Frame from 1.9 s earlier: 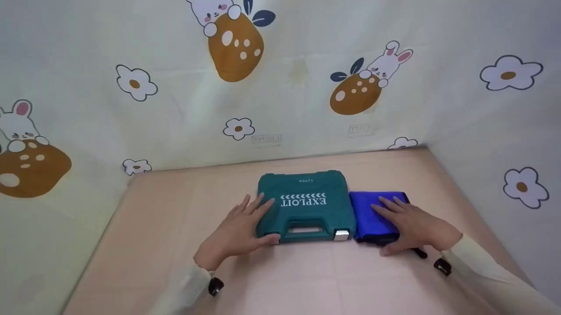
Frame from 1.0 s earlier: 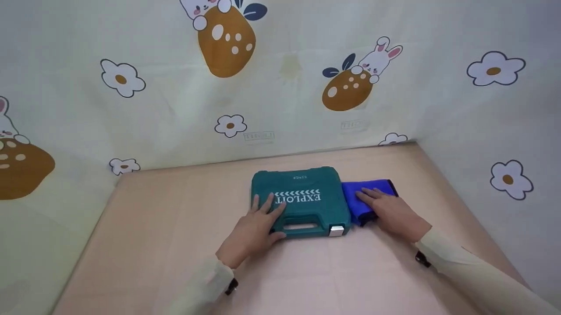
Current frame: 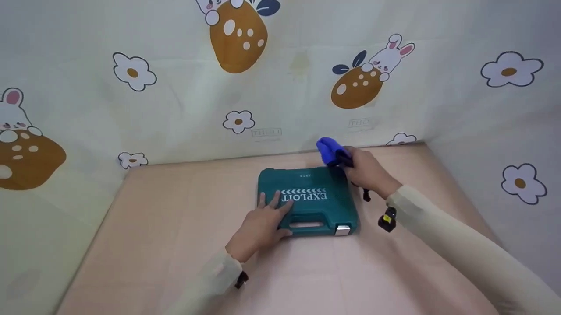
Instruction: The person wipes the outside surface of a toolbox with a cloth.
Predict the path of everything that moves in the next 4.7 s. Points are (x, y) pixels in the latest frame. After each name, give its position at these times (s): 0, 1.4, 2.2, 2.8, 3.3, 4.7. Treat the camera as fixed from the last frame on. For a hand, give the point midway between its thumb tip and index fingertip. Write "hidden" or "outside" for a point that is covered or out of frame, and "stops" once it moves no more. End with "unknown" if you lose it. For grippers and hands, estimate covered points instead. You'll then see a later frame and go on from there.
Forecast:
blue cloth with black trim: (335, 153) (325, 171) (322, 169) (304, 170) (291, 171) (290, 164)
left hand: (289, 218) (292, 216) (288, 217) (288, 218) (287, 218) (281, 206)
right hand: (338, 165) (310, 178) (307, 178) (289, 180) (276, 181) (274, 175)

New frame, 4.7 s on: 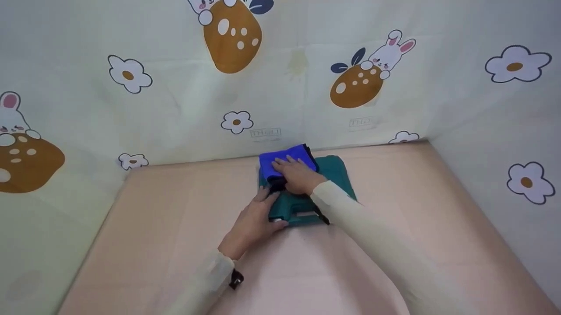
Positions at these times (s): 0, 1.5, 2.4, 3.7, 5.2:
blue cloth with black trim: (287, 166) (281, 184) (285, 202) (318, 171) (332, 164)
left hand: (280, 208) (270, 205) (268, 206) (272, 206) (281, 208)
right hand: (273, 176) (271, 198) (281, 217) (309, 181) (323, 170)

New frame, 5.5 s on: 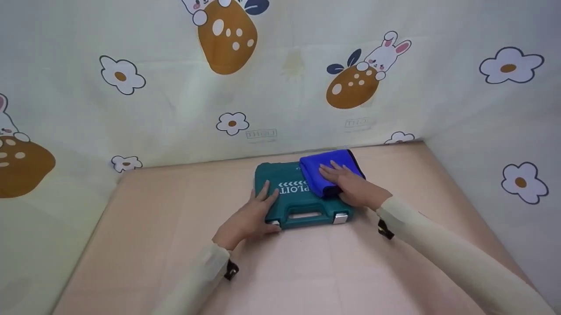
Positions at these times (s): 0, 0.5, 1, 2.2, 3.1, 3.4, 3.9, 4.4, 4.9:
blue cloth with black trim: (332, 172) (334, 182) (336, 190) (317, 214) (316, 214) (325, 211) (332, 206) (338, 187) (332, 172)
right hand: (325, 183) (328, 194) (331, 203) (307, 229) (308, 230) (320, 227) (329, 221) (341, 195) (329, 179)

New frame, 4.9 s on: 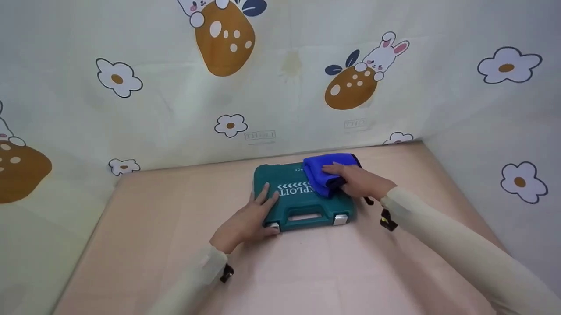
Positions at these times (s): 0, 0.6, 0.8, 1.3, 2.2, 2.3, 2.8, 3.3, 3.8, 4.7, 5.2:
blue cloth with black trim: (331, 173) (304, 159) (287, 158) (265, 167) (254, 166) (255, 166) (256, 165) (258, 165) (280, 161) (314, 155) (295, 157)
right hand: (328, 180) (305, 161) (289, 160) (266, 167) (256, 169) (256, 169) (259, 168) (263, 167) (284, 165) (317, 160) (299, 162)

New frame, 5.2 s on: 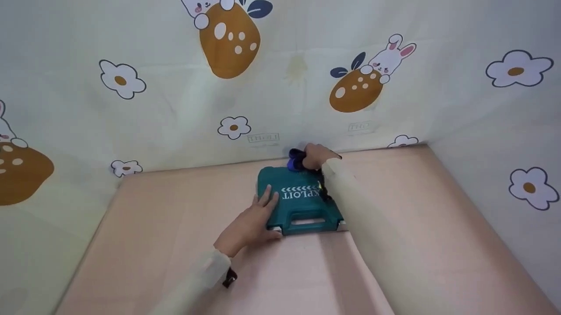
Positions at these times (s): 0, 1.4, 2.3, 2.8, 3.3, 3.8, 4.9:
blue cloth with black trim: (299, 160) (309, 160) (331, 157) (332, 158) (340, 163) (349, 173) (360, 196)
right hand: (302, 165) (313, 166) (337, 167) (337, 165) (343, 172) (351, 186) (358, 212)

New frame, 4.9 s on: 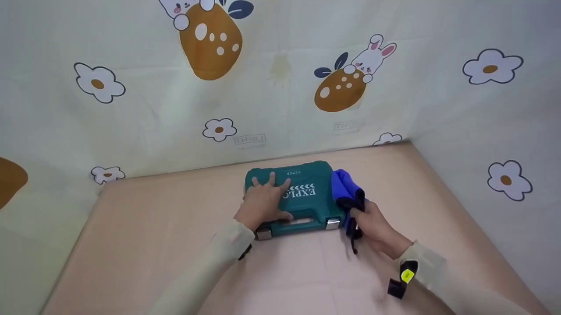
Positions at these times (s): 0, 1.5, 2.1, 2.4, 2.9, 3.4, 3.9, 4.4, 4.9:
blue cloth with black trim: (347, 194) (331, 160) (332, 162) (337, 170) (341, 185) (340, 204) (312, 224) (284, 244) (263, 252)
right hand: (346, 210) (332, 174) (332, 177) (337, 186) (338, 197) (331, 217) (307, 244) (285, 260) (255, 265)

